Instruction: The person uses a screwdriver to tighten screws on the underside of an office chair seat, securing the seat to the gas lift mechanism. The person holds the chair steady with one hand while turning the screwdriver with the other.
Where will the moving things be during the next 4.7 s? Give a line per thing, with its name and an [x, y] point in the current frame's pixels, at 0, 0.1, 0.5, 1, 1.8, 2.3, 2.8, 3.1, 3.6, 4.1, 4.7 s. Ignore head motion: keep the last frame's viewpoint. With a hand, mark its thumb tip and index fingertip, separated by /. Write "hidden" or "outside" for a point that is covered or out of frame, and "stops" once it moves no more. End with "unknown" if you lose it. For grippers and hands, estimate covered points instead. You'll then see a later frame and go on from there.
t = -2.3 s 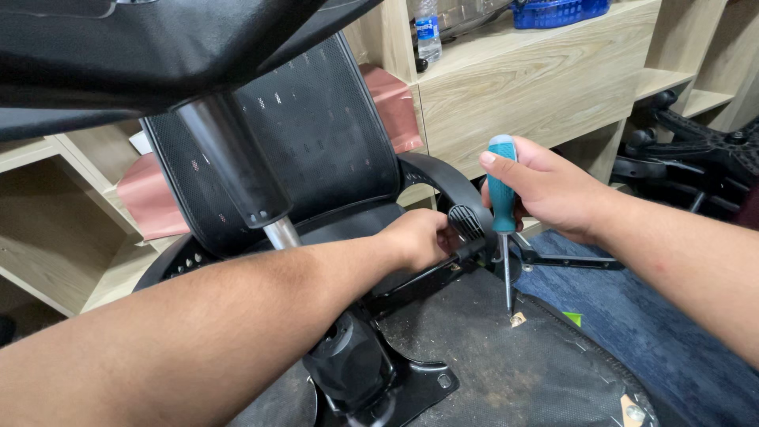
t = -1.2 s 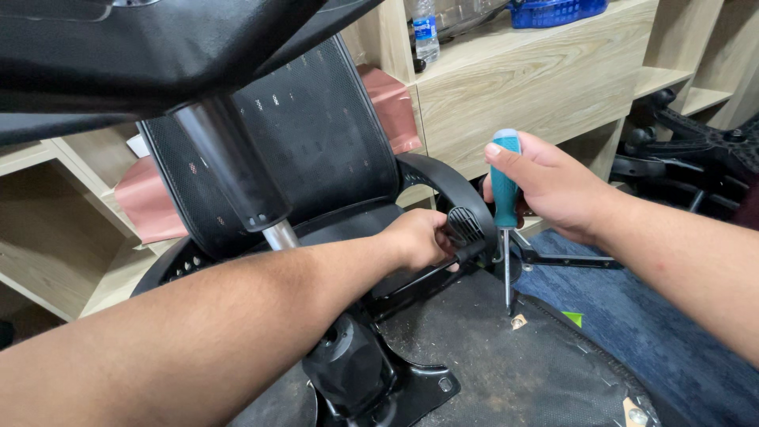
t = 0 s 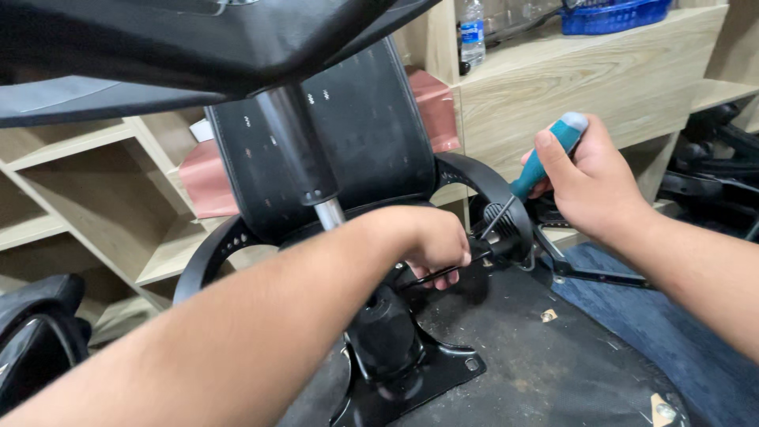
teal-handled screwdriver: [530, 177] [525, 177] [516, 177] [501, 179] [507, 180] [504, 182] [501, 179] [498, 178] [498, 179] [494, 181] [481, 182]
left hand: [463, 259]/[462, 272] [439, 277]/[447, 275] [442, 284]/[460, 268] [466, 313]/[456, 290] [546, 285]/[456, 246] [544, 285]/[459, 242] [533, 284]/[460, 245] [516, 281]/[454, 251] [526, 284]/[481, 252] stops
right hand: [543, 138]/[548, 138] [537, 141]/[543, 140] [523, 140]/[533, 137] [492, 147]/[505, 145] [503, 144]/[515, 144] [498, 147]/[510, 145] [492, 148]/[506, 144] [491, 144]/[506, 142] [490, 142]/[505, 143] [484, 146]/[500, 145] [471, 151]/[473, 120]

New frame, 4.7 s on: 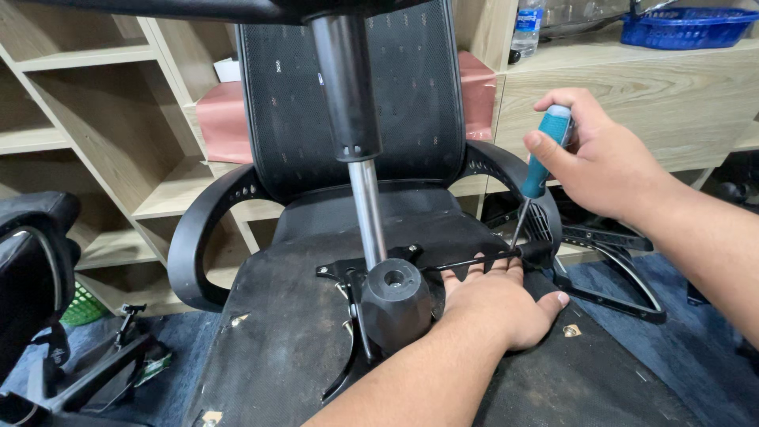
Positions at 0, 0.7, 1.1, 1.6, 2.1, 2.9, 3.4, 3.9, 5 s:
teal-handled screwdriver: [536, 178] [531, 177] [517, 178] [519, 178] [529, 178] [533, 177] [528, 178] [524, 181] [531, 179]
right hand: [536, 141]/[544, 107] [532, 128]/[523, 112] [510, 129]/[497, 111] [520, 125]/[503, 106] [542, 113]/[517, 102] [532, 126]/[525, 114] [522, 129]/[514, 110] [524, 130]/[513, 111] [529, 128]/[529, 108]

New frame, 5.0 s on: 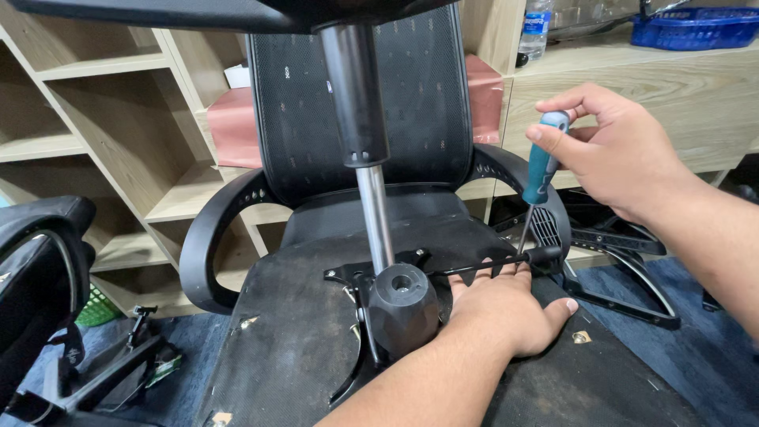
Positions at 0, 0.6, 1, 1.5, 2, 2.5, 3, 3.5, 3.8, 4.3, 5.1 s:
right hand: [536, 133]/[536, 112] [537, 139]/[539, 117] [536, 144]/[542, 115] [533, 143]/[539, 115] [550, 129]/[538, 112] [553, 123]/[534, 109] [552, 133]/[539, 115] [547, 131]/[543, 111] [541, 130]/[533, 115] [556, 125]/[535, 111] [539, 145]/[543, 122]

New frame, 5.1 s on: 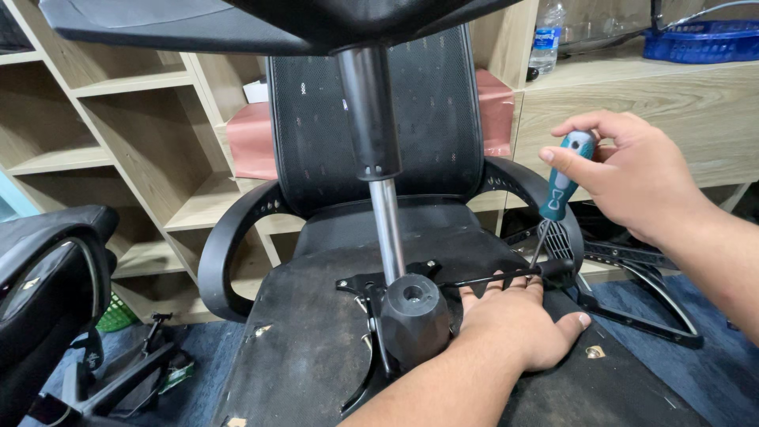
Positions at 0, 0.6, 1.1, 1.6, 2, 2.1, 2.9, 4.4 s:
left hand: [587, 319]/[532, 274] [577, 322]/[541, 284] [578, 321]/[540, 284] [556, 294]/[539, 300] [542, 280]/[536, 299] [548, 283]/[544, 302] [547, 295]/[543, 315] [574, 324]/[557, 336]
right hand: [553, 158]/[557, 136] [557, 152]/[551, 129] [569, 143]/[548, 126] [575, 147]/[557, 121] [563, 154]/[553, 129] [576, 142]/[552, 125] [556, 166]/[558, 141] [576, 143]/[561, 127]

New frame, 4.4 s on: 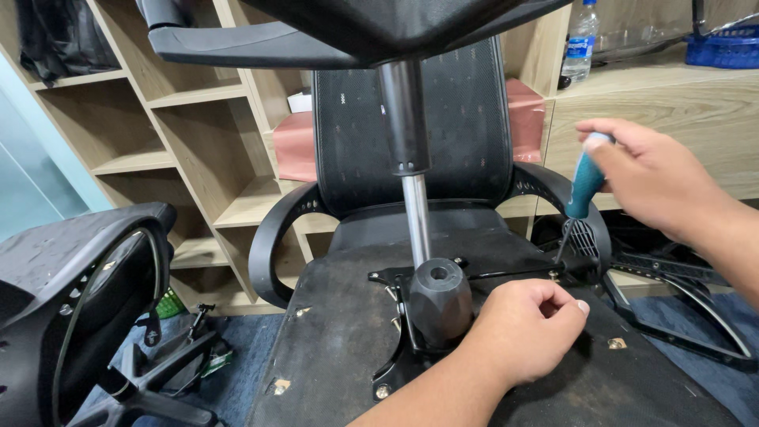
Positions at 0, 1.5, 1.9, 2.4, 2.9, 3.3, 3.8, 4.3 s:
right hand: [589, 144]/[576, 131] [591, 146]/[582, 134] [596, 149]/[590, 136] [591, 149]/[584, 137] [590, 153]/[582, 140] [580, 158]/[589, 138] [584, 152]/[592, 140] [579, 154]/[590, 145]

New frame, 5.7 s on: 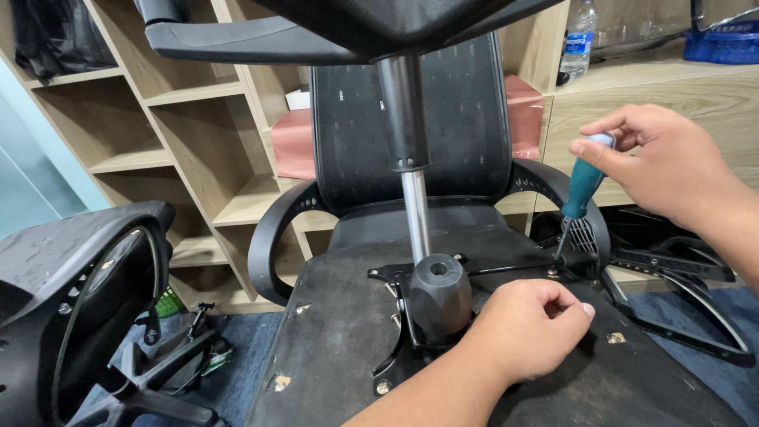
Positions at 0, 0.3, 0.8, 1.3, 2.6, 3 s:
left hand: [591, 312]/[575, 320] [591, 311]/[578, 320] [592, 314]/[578, 323] [591, 312]/[577, 322] [505, 352]/[490, 348] [450, 328]/[436, 325]
right hand: [580, 150]/[590, 138] [577, 145]/[578, 124] [588, 146]/[585, 132] stops

